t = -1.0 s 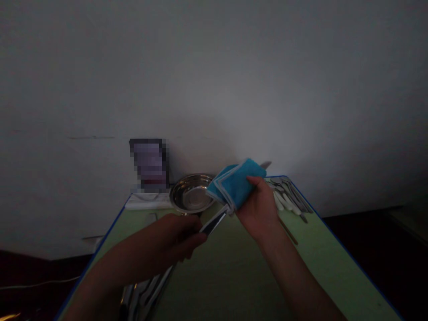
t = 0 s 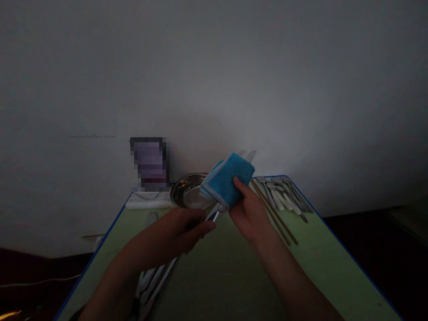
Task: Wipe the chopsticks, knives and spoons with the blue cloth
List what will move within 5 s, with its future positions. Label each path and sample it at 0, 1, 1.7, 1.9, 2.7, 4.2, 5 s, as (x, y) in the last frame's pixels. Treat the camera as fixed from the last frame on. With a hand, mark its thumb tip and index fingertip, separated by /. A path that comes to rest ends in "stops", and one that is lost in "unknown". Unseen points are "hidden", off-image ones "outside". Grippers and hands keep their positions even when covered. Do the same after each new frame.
blue cloth: (227, 179) (223, 181) (216, 184) (218, 184) (222, 184) (234, 174) (241, 175)
steel table knife: (221, 204) (223, 199) (222, 197) (223, 195) (219, 209) (214, 204) (221, 214)
left hand: (215, 226)/(197, 241) (218, 220)/(206, 229) (211, 212)/(202, 231) (209, 213)/(202, 228) (207, 233)/(194, 245) (183, 237)/(177, 248) (191, 251)/(185, 262)
right hand: (233, 177)/(231, 173) (224, 183)/(226, 178) (219, 190)/(219, 184) (218, 191)/(220, 182) (230, 180)/(227, 174) (248, 173)/(240, 169) (251, 176)/(244, 170)

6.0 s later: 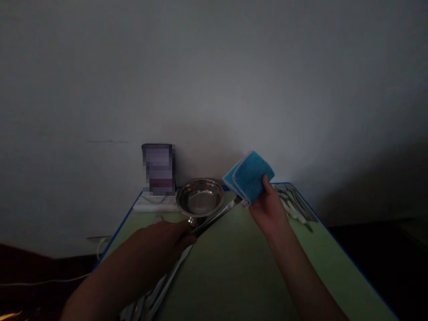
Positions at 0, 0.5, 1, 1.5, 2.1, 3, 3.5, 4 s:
blue cloth: (249, 177) (236, 182) (225, 189) (239, 183) (229, 189) (241, 184) (240, 187) (246, 187)
steel table knife: (226, 210) (221, 208) (219, 214) (222, 211) (218, 213) (215, 203) (217, 209) hidden
left hand: (195, 236)/(188, 248) (197, 241)/(197, 237) (200, 247)/(204, 238) (195, 247)/(192, 247) (197, 244)/(197, 244) (194, 221)/(201, 205) (197, 230)/(202, 228) unknown
right hand: (262, 176)/(255, 171) (251, 180)/(243, 175) (240, 184)/(234, 182) (255, 181)/(246, 178) (246, 184)/(237, 182) (252, 184)/(244, 178) (254, 184)/(244, 177) (259, 184)/(250, 180)

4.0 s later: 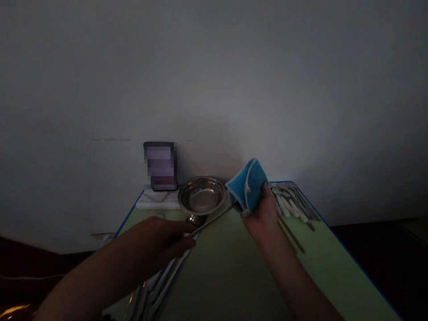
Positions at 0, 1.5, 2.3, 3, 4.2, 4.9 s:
blue cloth: (247, 185) (240, 187) (234, 196) (246, 191) (253, 192) (249, 191)
steel table knife: hidden (222, 217) (214, 220) (223, 216) (230, 219) (227, 220)
right hand: (260, 182)/(251, 178) (260, 182)/(248, 176) (244, 190)/(232, 187) (260, 188)/(248, 185) (269, 182)/(255, 180) (261, 182)/(251, 180)

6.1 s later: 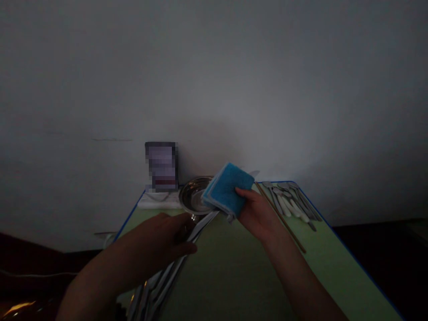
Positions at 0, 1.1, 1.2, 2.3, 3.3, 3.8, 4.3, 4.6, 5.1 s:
blue cloth: (228, 190) (222, 195) (238, 186) (215, 203) (223, 208) (214, 208) (239, 207) (227, 220) (256, 260)
steel table knife: (215, 213) (211, 216) (217, 212) (218, 199) (190, 185) (190, 195) (207, 193) (202, 210) (219, 229)
left hand: (194, 245)/(188, 241) (186, 248)/(186, 249) (182, 248)/(182, 251) (176, 233)/(171, 248) (144, 172)/(145, 180) (171, 191)/(170, 196) (159, 191)/(155, 196) (187, 213)/(178, 218) (202, 233)/(199, 239)
right hand: (235, 189)/(231, 178) (242, 185)/(231, 185) (256, 179)/(244, 178) (229, 187)/(220, 188) (213, 193)/(214, 201) (203, 198)/(202, 201) (229, 195)/(228, 198) (213, 212)/(210, 212) (236, 239)/(233, 235)

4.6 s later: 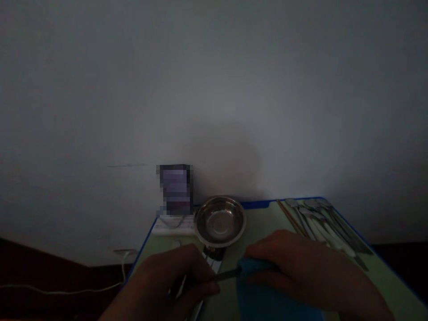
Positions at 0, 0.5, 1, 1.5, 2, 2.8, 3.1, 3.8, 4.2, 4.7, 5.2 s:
blue cloth: (269, 296) outside outside (295, 266) (270, 250) (270, 232) (271, 236) (272, 237) (265, 261) (274, 239) (276, 241)
steel table knife: (231, 274) outside (270, 279) (301, 315) (269, 292) (279, 292) (282, 297) (277, 296) (267, 299) (276, 293) (289, 309)
left hand: (212, 280)/(201, 286) outside (275, 290)/(267, 280) outside outside outside outside outside outside outside outside
right hand: (248, 283)/(241, 273) outside (287, 305)/(277, 292) (302, 248)/(291, 253) (276, 239)/(268, 243) (283, 226)/(274, 223) (295, 227)/(279, 224) (286, 227)/(274, 225) (271, 247)/(262, 254) (285, 228)/(275, 228) (283, 230)/(278, 234)

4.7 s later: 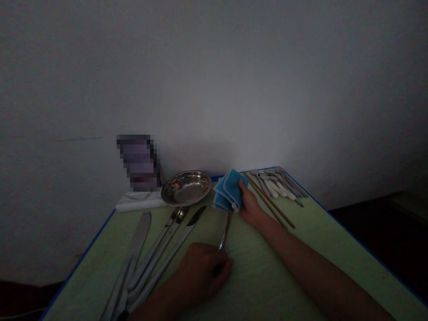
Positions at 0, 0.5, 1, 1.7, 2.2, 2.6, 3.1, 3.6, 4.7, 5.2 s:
blue cloth: (230, 191) (232, 192) (226, 194) (227, 193) (225, 194) (225, 195) (225, 194) (225, 195) (231, 159) (227, 162)
steel table knife: (227, 225) (233, 228) (229, 224) (231, 227) (230, 229) (230, 229) (230, 230) (230, 230) (205, 203) (205, 195)
left hand: (231, 262)/(222, 278) (231, 288)/(238, 278) (229, 264)/(237, 255) (227, 278)/(236, 271) (227, 277)/(238, 266) (227, 278)/(237, 268) (227, 277)/(237, 268) (227, 278)/(236, 270) (176, 270)/(202, 241) (183, 238)/(201, 228)
right hand: (239, 181)/(231, 182) (237, 182)/(232, 185) (230, 183)/(226, 186) (235, 183)/(228, 184) (231, 184)/(225, 185) (231, 184)/(225, 184) (229, 184)/(223, 185) (231, 184)/(225, 185) (239, 154)/(232, 148) (238, 155)/(229, 152)

